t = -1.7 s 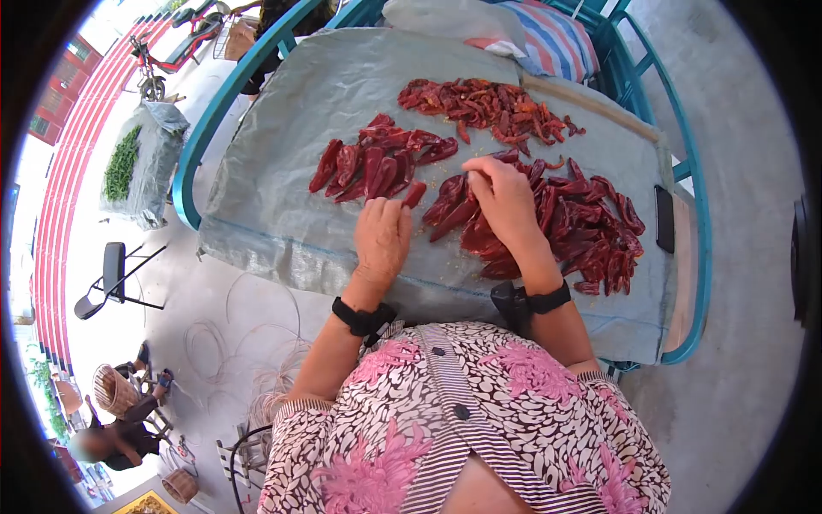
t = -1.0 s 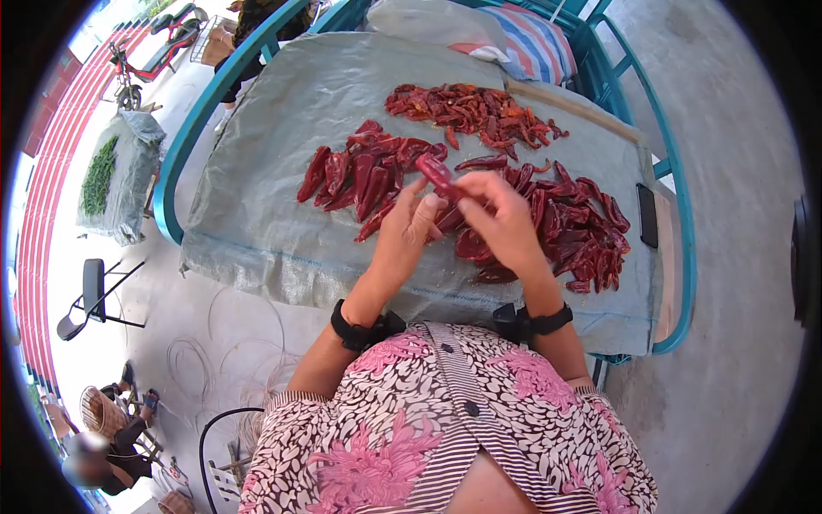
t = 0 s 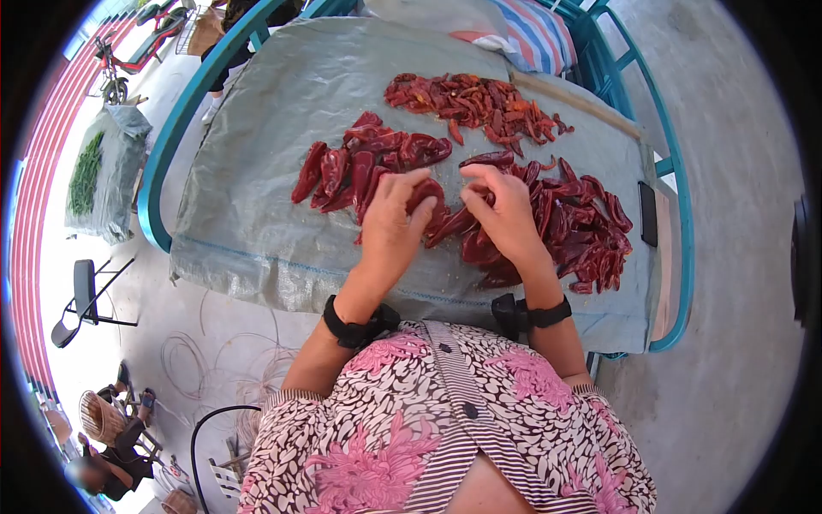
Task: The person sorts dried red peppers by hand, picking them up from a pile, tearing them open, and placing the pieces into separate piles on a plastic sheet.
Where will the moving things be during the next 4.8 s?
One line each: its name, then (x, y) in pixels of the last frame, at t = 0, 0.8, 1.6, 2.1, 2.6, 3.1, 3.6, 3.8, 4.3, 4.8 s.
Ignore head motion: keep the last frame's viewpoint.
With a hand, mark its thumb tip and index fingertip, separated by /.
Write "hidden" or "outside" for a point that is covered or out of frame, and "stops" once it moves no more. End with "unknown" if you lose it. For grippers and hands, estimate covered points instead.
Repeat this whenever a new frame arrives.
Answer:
curved dried red pepper: (426, 194) (398, 196) stops
dark dried red pepper: (450, 226) hidden (454, 207) hidden hidden hidden hidden hidden hidden hidden
slender dark red pepper: (487, 159) (487, 159) (487, 159) (484, 160) (459, 189) (459, 189) hidden hidden hidden hidden
broad dried red pepper: hidden hidden hidden hidden hidden hidden (489, 189) (473, 216) (466, 171) (477, 170)
left hand: (429, 203)/(424, 170) (439, 221)/(432, 198) (455, 230)/(453, 194) (422, 190)/(419, 150) (436, 210)/(437, 165) (417, 206)/(411, 160) (463, 211)/(457, 182) (463, 208)/(464, 190) (449, 196)/(452, 168) (479, 237)/(486, 217)
right hand: (459, 203)/(460, 178) (454, 207)/(449, 185) (477, 210)/(466, 189) (506, 164)/(500, 145) (498, 164)/(494, 152) (506, 190)/(513, 173) (506, 203)/(511, 180) (491, 227)/(491, 204) (507, 190)/(516, 161) (501, 182)/(506, 161)

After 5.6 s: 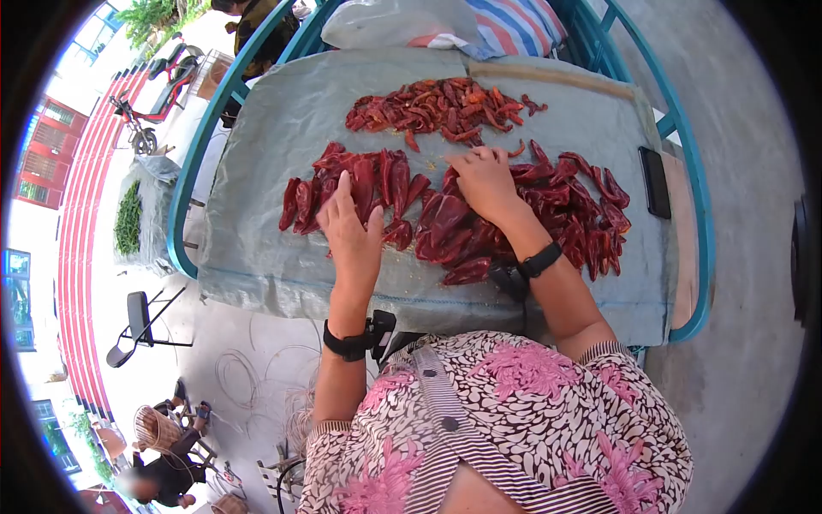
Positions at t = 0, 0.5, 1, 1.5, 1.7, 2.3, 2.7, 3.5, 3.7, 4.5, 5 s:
bright red pointed pepper: hidden (457, 166) (360, 192) stops
dark dried red pepper: hidden hidden hidden hidden hidden (426, 205) (423, 207) (419, 184) (419, 184) (419, 184) hidden
dried red pepper: hidden hidden hidden hidden hidden hidden hidden (439, 198) (424, 214) (389, 217) hidden
long dark red pepper: hidden hidden hidden hidden hidden hidden hidden hidden hidden (449, 185) (422, 184)
left hand: (374, 212)/(346, 174) (412, 219)/(404, 185) (370, 212)/(355, 185) (411, 241)/(405, 213) (418, 227)/(404, 206) (355, 214)/(360, 197) (413, 218)/(409, 194) (387, 229)/(382, 217) (410, 230)/(406, 209) (421, 230)/(421, 222) (415, 224)/(400, 196)
right hand: (462, 172)/(449, 155) (483, 163)/(476, 139) (438, 206)/(430, 177) (443, 203)/(440, 193) (432, 209)/(430, 196) (438, 209)/(436, 196) (425, 219)/(422, 205) (447, 198)/(439, 177) (438, 206)/(427, 190) (463, 186)/(447, 175) (455, 176)/(444, 165)

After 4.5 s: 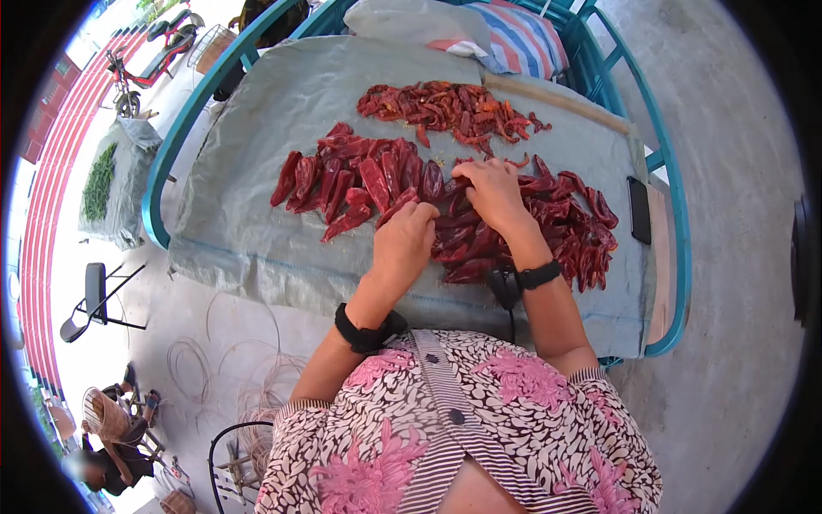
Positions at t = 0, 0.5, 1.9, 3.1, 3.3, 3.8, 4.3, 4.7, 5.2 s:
long dark red pepper: (457, 184) (441, 176) (424, 169) hidden hidden hidden hidden hidden hidden
broad dark red pepper: hidden hidden hidden hidden (487, 211) (452, 216) (440, 216) (444, 197) (422, 191)
left hand: (431, 222)/(432, 214) (430, 214)/(421, 183) (424, 230)/(435, 211) (449, 216)/(453, 186) (471, 223)/(473, 189) (433, 221)/(431, 205) (427, 246)/(423, 215) (440, 224)/(434, 187) (435, 246)/(442, 217)
right hand: (472, 187)/(458, 174) (474, 174)/(466, 161) (483, 183)/(493, 153) (509, 161)/(513, 157) (500, 173)/(497, 168) (462, 221)/(472, 199) (485, 207)/(481, 183) (480, 214)/(476, 182) (501, 235)/(489, 213)

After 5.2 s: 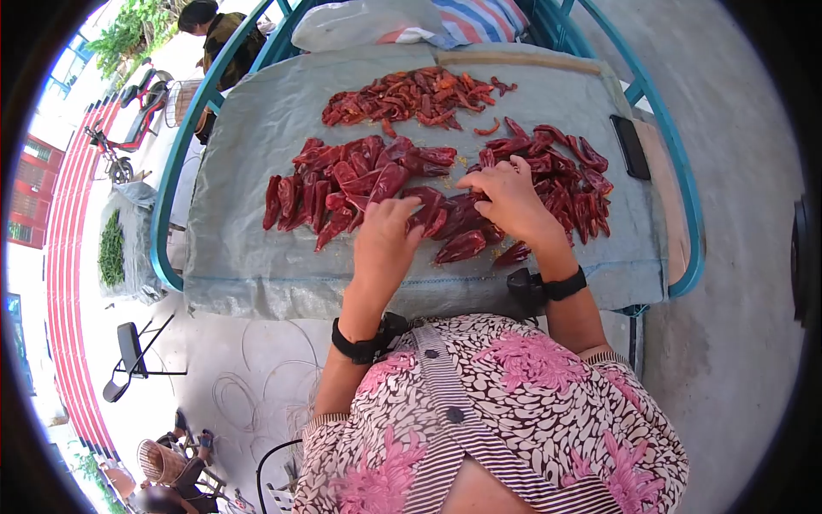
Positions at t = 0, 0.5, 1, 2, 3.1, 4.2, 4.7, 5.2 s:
long wrinkled red pepper: (462, 206) (438, 169) (433, 176) (433, 176) (433, 176) (433, 176) hidden hidden
wide flat red pepper: (424, 206) (409, 206) (394, 199) (388, 181) hidden hidden hidden hidden
dried red pepper: hidden (428, 206) (428, 206) (428, 206) (404, 211) (402, 191) hidden hidden
plump dark red pepper: (461, 247) (461, 247) (461, 247) (461, 247) (461, 247) (462, 244) (452, 217) (449, 210)
left hand: (416, 231)/(414, 201) (413, 224)/(409, 207) (379, 186)/(385, 176) (385, 196)/(374, 171) (412, 221)/(402, 188) (440, 250)/(438, 220) (430, 220)/(423, 198) (454, 221)/(449, 199)
right hand: (481, 204)/(464, 186) (465, 184)/(457, 151) (471, 213)/(459, 193) (434, 215)/(433, 185) (474, 216)/(469, 200) (467, 247)/(457, 229) (492, 202)/(472, 176) (510, 182)/(507, 164)

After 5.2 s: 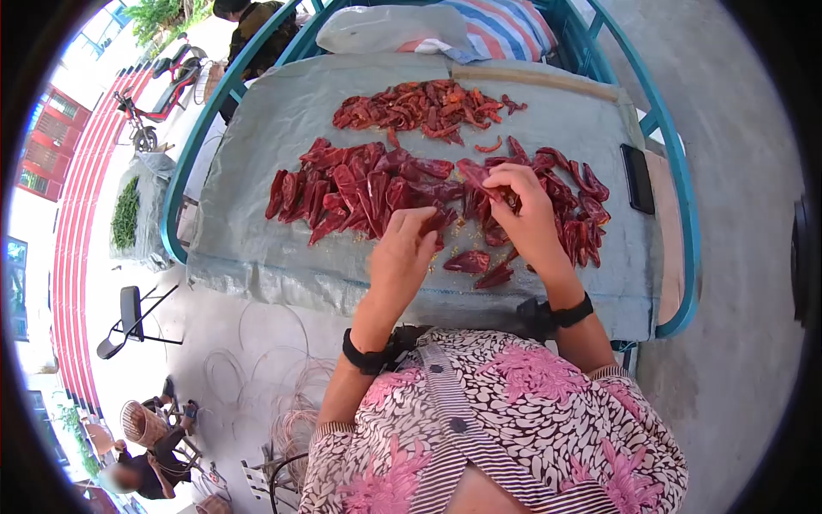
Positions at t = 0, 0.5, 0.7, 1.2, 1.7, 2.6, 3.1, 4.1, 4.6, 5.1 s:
broad dried red pepper: (479, 180) (435, 216) (423, 215) (425, 208) hidden hidden hidden hidden hidden hidden
dark dried red pepper: hidden (487, 234) (449, 189) (454, 189) hidden hidden hidden hidden hidden hidden
dried red pepper: hidden hidden hidden hidden hidden (482, 182) (455, 194) hidden hidden hidden
tapered dried red pepper: hidden hidden hidden hidden hidden hidden hidden (474, 181) (440, 183) hidden
left hand: (433, 234)/(430, 212) (428, 228)/(419, 208) (415, 234)/(405, 211) (413, 226)/(408, 206) (436, 217)/(438, 194) (450, 214)/(444, 184) (465, 209)/(446, 170) (467, 209)/(455, 175) (436, 201)/(429, 166) (460, 210)/(462, 183)
right hand: (492, 202)/(490, 184) (481, 239)/(473, 224) (463, 230)/(457, 209) (484, 198)/(482, 183) (474, 209)/(466, 174) (484, 196)/(490, 181) (465, 201)/(471, 191) (472, 183)/(480, 166) (518, 184)/(522, 165) (513, 184)/(510, 153)

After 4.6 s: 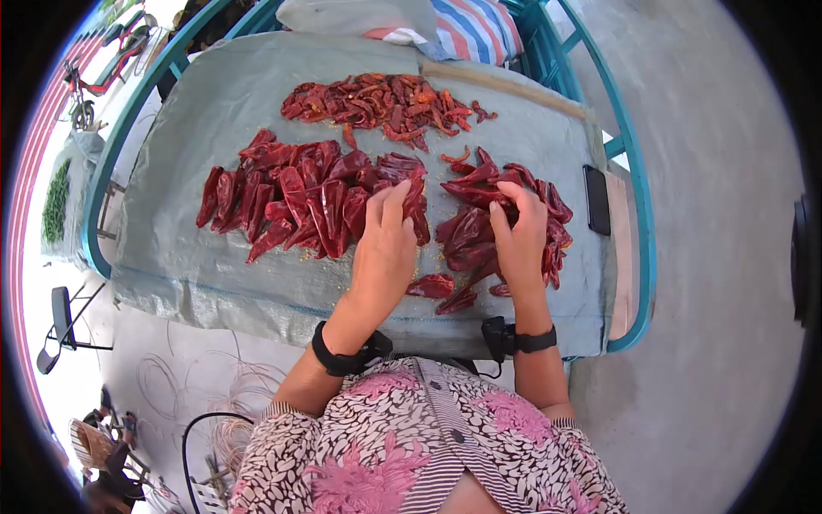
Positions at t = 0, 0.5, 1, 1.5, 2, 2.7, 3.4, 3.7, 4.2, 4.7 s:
narrow dried red pepper: hidden hidden (478, 197) (447, 184) hidden hidden hidden hidden hidden hidden
broad dried red pepper: hidden hidden hidden (468, 220) (475, 207) (413, 170) (426, 181) (431, 171) hidden hidden
dried red pepper: hidden hidden hidden hidden hidden hidden (447, 195) (451, 197) (454, 175) hidden
dark dried red pepper: hidden hidden hidden hidden hidden hidden (493, 164) (493, 164) (486, 172) (479, 216)
left hand: (406, 222)/(404, 181) (431, 233)/(439, 204) (452, 226)/(462, 195) (435, 208)/(434, 178) (458, 222)/(471, 188) (407, 200)/(395, 163) (424, 209)/(414, 172) (432, 201)/(425, 150) (440, 199)/(444, 158) (453, 227)/(471, 193)
right hand: (493, 207)/(501, 186) (481, 202)/(483, 168) (494, 191)/(493, 183) (501, 215)/(499, 194) (489, 213)/(484, 200) (467, 197)/(466, 165) (467, 199)/(474, 162) (464, 204)/(464, 187) (493, 193)/(499, 167) (479, 226)/(471, 206)

